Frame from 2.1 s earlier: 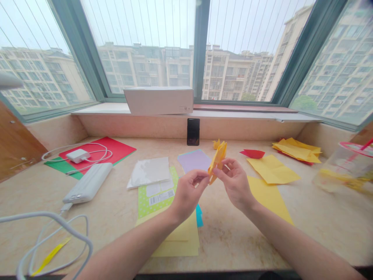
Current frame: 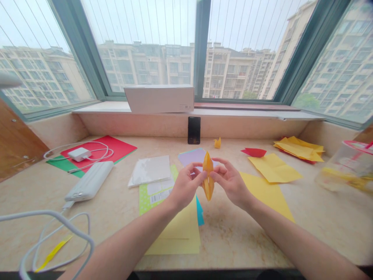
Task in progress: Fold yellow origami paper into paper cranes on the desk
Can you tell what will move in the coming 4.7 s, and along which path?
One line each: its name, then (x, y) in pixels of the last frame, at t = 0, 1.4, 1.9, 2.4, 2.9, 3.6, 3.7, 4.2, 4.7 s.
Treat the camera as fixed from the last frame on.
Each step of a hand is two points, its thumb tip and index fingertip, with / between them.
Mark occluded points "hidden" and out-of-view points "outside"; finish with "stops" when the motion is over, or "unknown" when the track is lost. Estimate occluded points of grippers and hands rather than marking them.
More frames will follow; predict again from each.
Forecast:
right hand: (212, 173)/(211, 161) (213, 174)/(213, 174) (215, 172)/(214, 169) (215, 170)/(216, 169) (214, 174)/(212, 165) (212, 176)/(205, 165) (211, 176)/(207, 163) (214, 170)/(213, 161) (213, 172)/(215, 161)

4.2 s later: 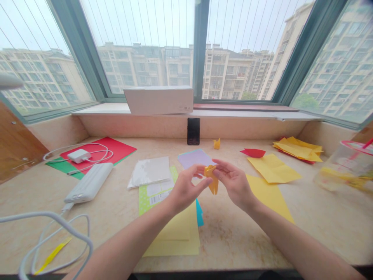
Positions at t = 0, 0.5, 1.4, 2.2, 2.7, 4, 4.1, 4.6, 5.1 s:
partly folded yellow origami paper: (212, 177) (208, 171) (209, 170) (206, 165) (205, 164) (206, 164) (205, 164) (207, 163) (207, 162)
left hand: (211, 177)/(209, 170) (210, 174)/(208, 173) (208, 173)/(205, 171) (211, 179)/(209, 183) (209, 173)/(205, 173) (209, 171)/(206, 177) (208, 171)/(205, 177) (210, 174)/(211, 171) (207, 170)/(210, 169)
right hand: (213, 171)/(212, 162) (212, 173)/(214, 162) (214, 173)/(211, 170) (212, 177)/(214, 180) (209, 175)/(207, 169) (211, 172)/(210, 164) (211, 174)/(212, 163) (211, 173)/(210, 169) (210, 175)/(208, 173)

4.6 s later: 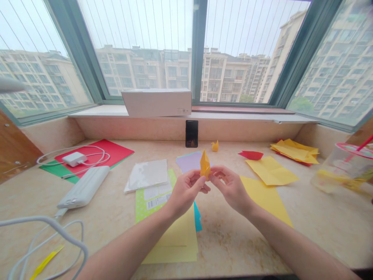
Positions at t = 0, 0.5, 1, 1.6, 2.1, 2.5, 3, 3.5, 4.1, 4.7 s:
partly folded yellow origami paper: (205, 166) (205, 165) (206, 165) (205, 166) (204, 168) (202, 168) (206, 173) (209, 180) (203, 170) (209, 168)
left hand: (209, 177)/(210, 174) (206, 173)/(209, 172) (206, 174)/(209, 171) (209, 178)/(203, 162) (207, 177)/(208, 177) (206, 174)/(210, 177) (213, 182)/(212, 187) (211, 179)/(214, 191) (204, 172)/(212, 179) (211, 180)/(211, 178)
right hand: (209, 176)/(208, 172) (209, 178)/(207, 176) (209, 177)/(210, 165) (209, 178)/(208, 175) (210, 178)/(208, 178) (210, 182)/(203, 183) (209, 175)/(209, 163) (211, 174)/(207, 181) (207, 177)/(206, 176) (208, 177)/(213, 176)

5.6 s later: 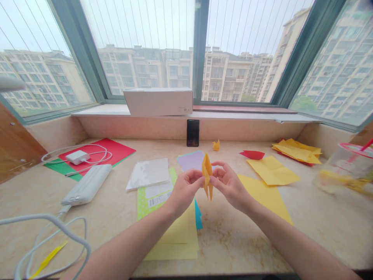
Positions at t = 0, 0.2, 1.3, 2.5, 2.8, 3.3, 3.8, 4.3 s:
partly folded yellow origami paper: (207, 174) (210, 174) (210, 177) (206, 176) (207, 175) (208, 176) (207, 175) (211, 183)
right hand: (210, 178)/(211, 167) (209, 177)/(214, 167) (209, 179)/(212, 167) (209, 178)/(208, 173) (210, 176)/(211, 173) (212, 173)/(212, 171) (209, 176)/(209, 167) (212, 181)/(207, 175)

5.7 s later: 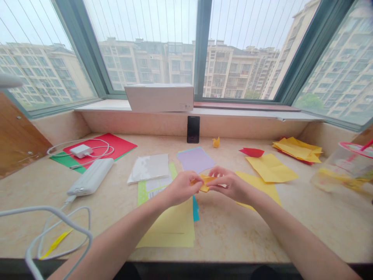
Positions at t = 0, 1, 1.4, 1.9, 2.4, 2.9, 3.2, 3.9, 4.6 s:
partly folded yellow origami paper: (205, 183) (203, 189) (202, 189) (203, 190) (202, 188) (203, 184) (202, 172) (199, 183) (198, 178)
left hand: (204, 184)/(206, 191) (198, 195)/(198, 201) (196, 194)/(202, 197) (196, 196)/(197, 202) (197, 192)/(198, 193) (197, 183)/(199, 188) (203, 174)/(200, 176) (199, 185)/(193, 191) (201, 180)/(205, 180)
right hand: (210, 189)/(205, 189) (207, 194)/(209, 200) (207, 192)/(208, 194) (208, 197)/(208, 201) (209, 193)/(206, 193) (208, 183)/(204, 174) (208, 174)/(211, 153) (200, 181)/(196, 176) (203, 176)/(202, 175)

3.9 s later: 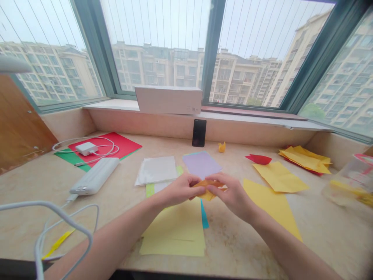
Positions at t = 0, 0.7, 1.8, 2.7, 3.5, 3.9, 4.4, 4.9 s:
left hand: (209, 190)/(202, 196) (211, 184)/(214, 185) (210, 184)/(213, 187) (208, 179)/(212, 186) (207, 179)/(211, 179) (207, 181)/(211, 178) (210, 182)/(212, 180) (215, 186)/(216, 181)
right hand: (209, 185)/(205, 181) (213, 181)/(212, 179) (213, 181)/(212, 173) (213, 186)/(206, 183) (208, 196)/(204, 183) (212, 185)/(208, 185) (211, 185)/(211, 182) (212, 182)/(211, 181)

